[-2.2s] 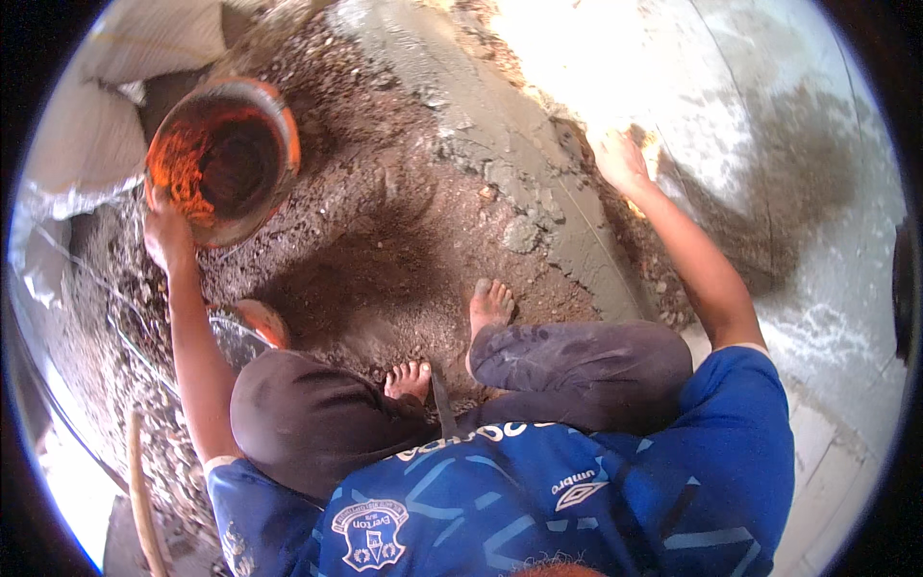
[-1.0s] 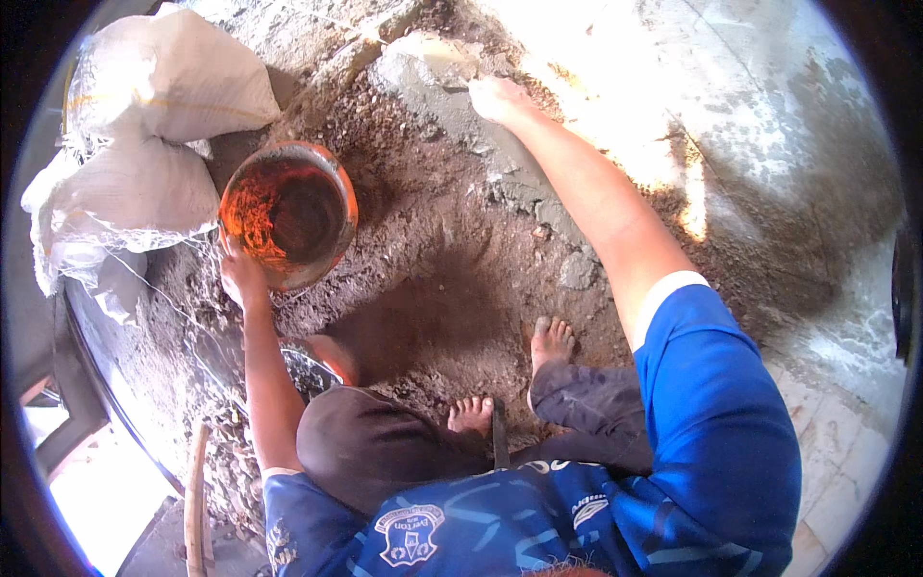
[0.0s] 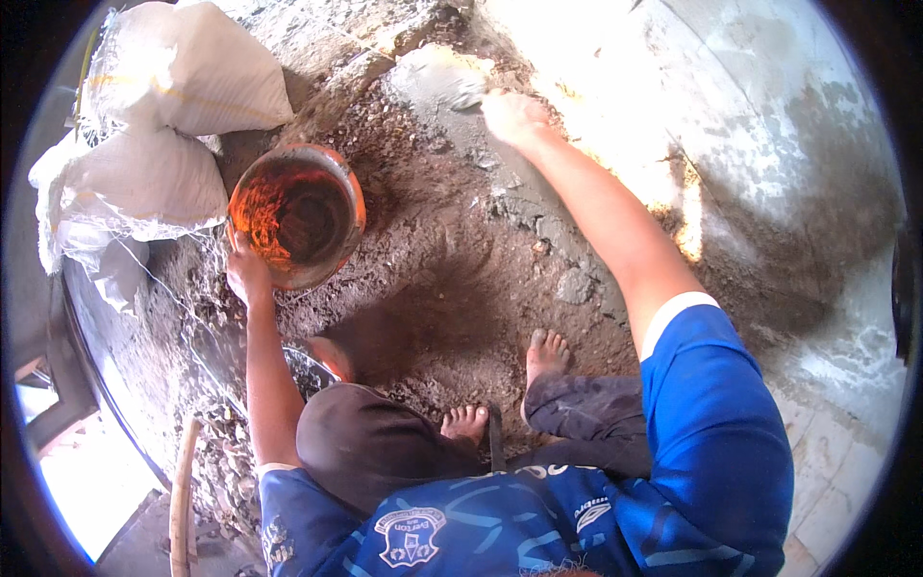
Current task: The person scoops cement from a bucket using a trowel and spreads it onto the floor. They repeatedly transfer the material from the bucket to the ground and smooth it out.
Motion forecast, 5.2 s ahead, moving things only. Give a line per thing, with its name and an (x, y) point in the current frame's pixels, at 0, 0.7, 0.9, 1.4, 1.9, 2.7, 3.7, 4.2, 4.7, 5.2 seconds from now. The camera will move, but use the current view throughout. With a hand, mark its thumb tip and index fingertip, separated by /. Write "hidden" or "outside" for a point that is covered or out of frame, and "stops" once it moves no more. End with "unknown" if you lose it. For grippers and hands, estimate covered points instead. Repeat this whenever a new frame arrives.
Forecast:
nearly empty orange bucket: (296, 215) (290, 216) (289, 217) (276, 209) (275, 213) (268, 207) (265, 206) (286, 206) (342, 256) (345, 258)
trowel with wooden handle: (467, 95) (470, 231) stops
left hand: (239, 232)/(245, 258) (234, 231)/(238, 258) (237, 234)/(230, 250) (250, 256)/(232, 241) (456, 403)/(456, 386) (449, 413)/(449, 400) (447, 414)/(444, 405) (424, 371)/(414, 362) (280, 225)/(274, 235) (283, 239)/(279, 248)
right hand: (492, 105)/(501, 106) (531, 170)/(541, 164) (540, 169)/(541, 166) (575, 210)/(576, 199) (655, 299)/(657, 286) (676, 340)/(678, 329) (698, 359)/(701, 351) (587, 345)/(587, 334) (584, 290)/(584, 274) (503, 255)/(511, 243)

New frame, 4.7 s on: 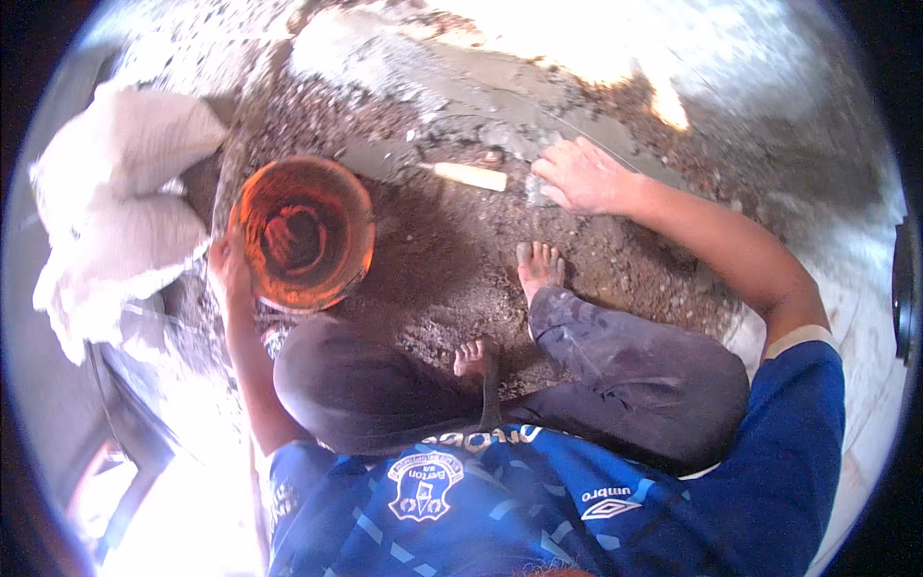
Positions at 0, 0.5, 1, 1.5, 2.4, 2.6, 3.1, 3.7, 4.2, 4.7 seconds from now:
nearly empty orange bucket: (303, 234) (301, 235) (332, 165) (328, 167) (324, 169) (324, 165) (323, 171) (353, 160) (334, 180) (341, 187)
trowel with wooden handle: (418, 166) (417, 162) (389, 146) (363, 150) (348, 180) (341, 154) (320, 151) (383, 177) (353, 145) (370, 184)
left hand: (236, 230)/(238, 240) (241, 241)/(244, 249) (271, 127)/(270, 150) (268, 124)/(269, 143) (252, 135)/(261, 150) (265, 125)/(269, 144) (260, 128)/(265, 147) (311, 102)/(304, 131) (283, 143)/(286, 171) (279, 160)/(289, 189)
right hand: (550, 190)/(546, 173) (457, 177)/(466, 162) (448, 168)/(457, 150) (407, 181)/(406, 163) (394, 202)/(386, 192) (382, 188)/(376, 182) (369, 174)/(371, 168) (414, 197)/(413, 190) (404, 181)/(399, 166) (394, 220)/(405, 213)

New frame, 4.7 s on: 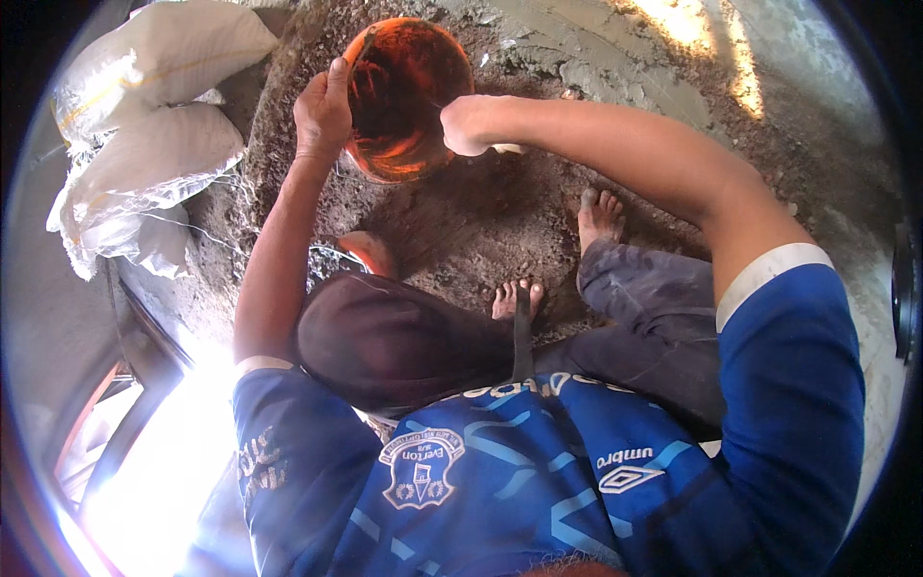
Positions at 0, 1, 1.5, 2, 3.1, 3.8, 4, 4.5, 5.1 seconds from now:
nearly empty orange bucket: (404, 100) (364, 95) (369, 91) (378, 88) (390, 108) stops
trowel with wooden handle: (433, 104) (623, 93) (713, 145) (710, 132) (713, 127) (714, 124) (687, 122) (689, 142) (652, 66)
left hand: (339, 64)/(345, 96) (271, 83)/(292, 80) (265, 83)/(287, 82) (299, 91)/(301, 90) (310, 104)/(312, 119) (300, 109)/(299, 117) (273, 112)/(272, 116) (240, 123)/(246, 131) (238, 129)/(242, 134)
right hand: (456, 142)/(468, 138) (669, 139)/(661, 133) (721, 181)/(736, 168) (707, 167)/(719, 167) (711, 163)/(717, 160) (706, 157)/(717, 161) (685, 146)/(685, 161) (692, 157)/(687, 176) (660, 82)/(669, 105)

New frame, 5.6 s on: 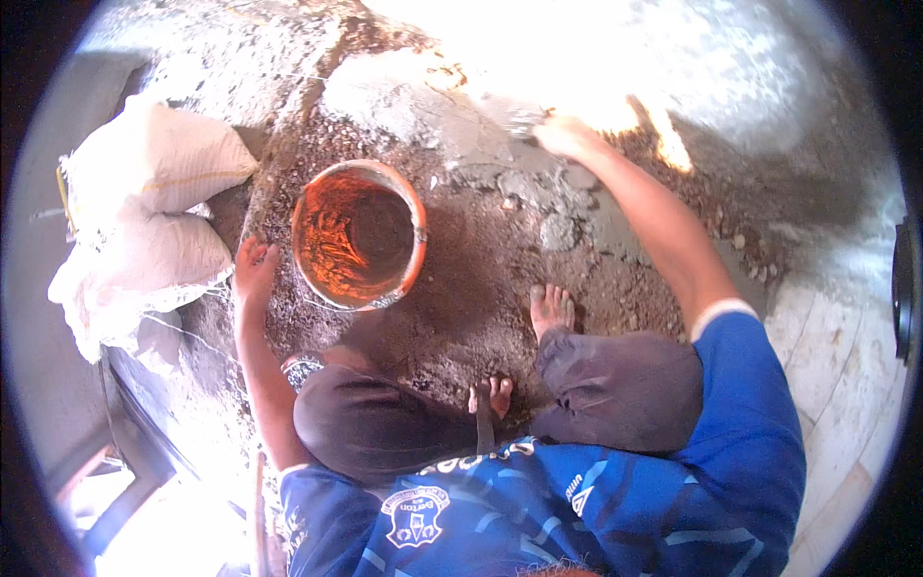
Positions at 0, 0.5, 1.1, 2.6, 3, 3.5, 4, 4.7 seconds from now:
nearly empty orange bucket: (359, 235) (359, 235) (359, 235) (359, 235) (364, 230) (280, 232) (271, 286) (271, 286)
orange bucket full of cement: (317, 368) (317, 368) (345, 385) (334, 375) (334, 375) (332, 400) (326, 393) (332, 365)
trowel with wooden handle: (519, 121) (566, 221) (479, 184) (473, 97) (406, 151) (239, 157) (477, 74) (502, 160)
left hand: (276, 249)/(257, 240) (251, 382)/(242, 382) (306, 436)/(328, 433) (325, 361)/(316, 339) (347, 349)/(337, 351) (337, 460)/(325, 450) (321, 443)/(312, 438) (308, 399)/(295, 403)
right hand: (545, 139)/(555, 146) (581, 246)/(596, 244) (527, 207)/(529, 178) (513, 142)/(514, 136) (424, 200)/(438, 196) (260, 214)/(269, 199) (553, 102)/(553, 90) (521, 196)/(539, 181)

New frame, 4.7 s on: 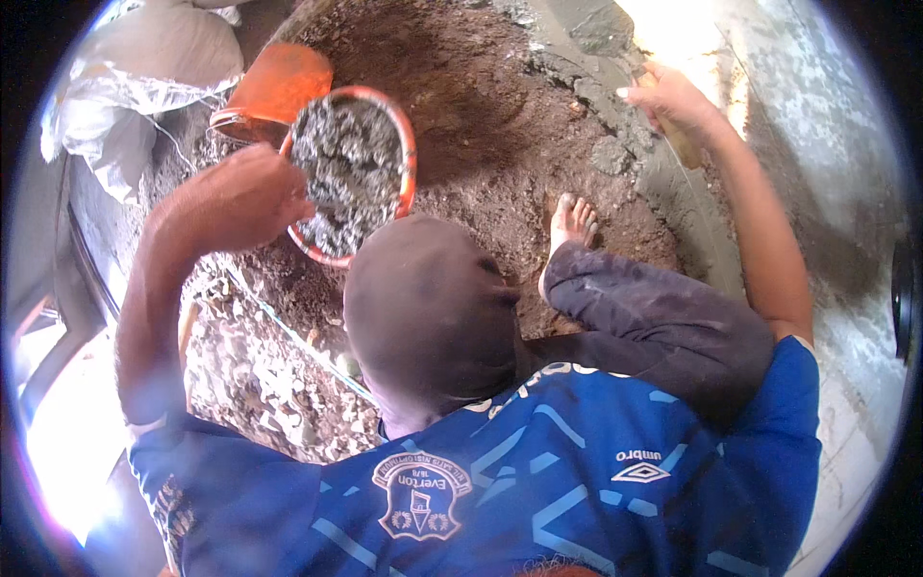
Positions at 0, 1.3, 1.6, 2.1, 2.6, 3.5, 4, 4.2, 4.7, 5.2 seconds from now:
orange bucket full of cement: (348, 173) (428, 53) (424, 55) (421, 58) (448, 43) stops
trowel with wooden handle: (617, 55) (464, 31) (458, 52) (486, 29) (714, 158) (701, 184) (677, 169) (663, 146) (702, 232) (670, 208)
left hand: (299, 207)/(278, 211) (358, 89)/(371, 89) (356, 93)/(368, 90) (350, 93)/(358, 93) outside outside outside outside (277, 38)/(265, 34) (291, 29)/(281, 38)
right hand: (622, 92)/(639, 91) (489, 56)/(514, 56) (477, 56)/(503, 69) (520, 29)/(521, 52) (738, 182)/(728, 181) (701, 208)/(710, 206) (672, 194)/(662, 206) (663, 165)/(650, 180) (697, 252)/(690, 264) (666, 230)/(654, 239)

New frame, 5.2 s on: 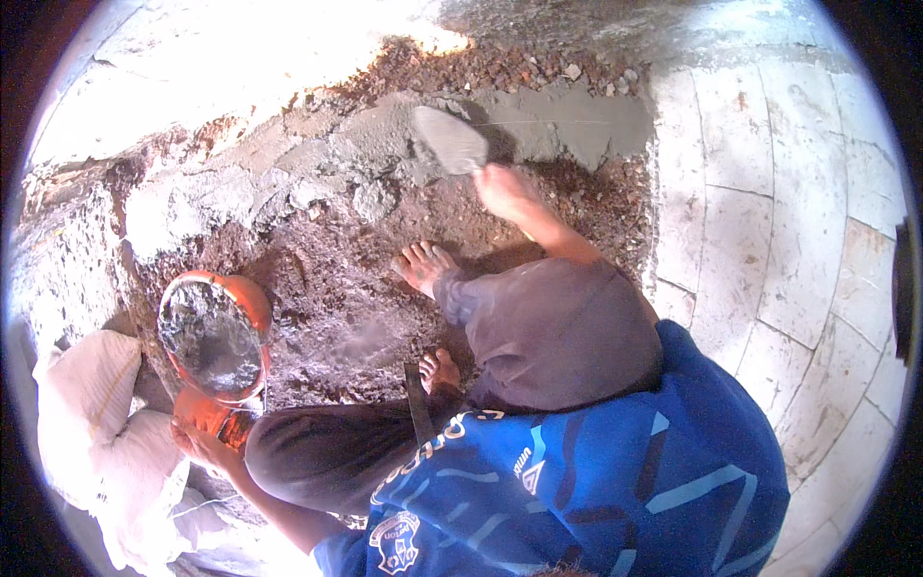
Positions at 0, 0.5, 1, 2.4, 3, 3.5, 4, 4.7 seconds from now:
orange bucket full of cement: (215, 335) (215, 335) (213, 335) (223, 314) (218, 334) (215, 332) (213, 338) hidden
trowel with wooden handle: (461, 151) (437, 154) (406, 138) (261, 316) (411, 207) (592, 111) (584, 152) (543, 141)
left hand: (172, 421)/(176, 418) (160, 403)/(180, 389) (179, 386)/(189, 381) (186, 357)/(200, 352) (190, 376)/(205, 378) (189, 379)/(199, 372) (188, 386)/(199, 378) unknown
right hand: (478, 172)/(485, 183) (449, 169)/(454, 186) (450, 172)/(455, 152) (282, 318)/(294, 302) (456, 227)/(456, 211) (612, 146)/(618, 121) (584, 180)/(582, 192) (557, 159)/(559, 173)

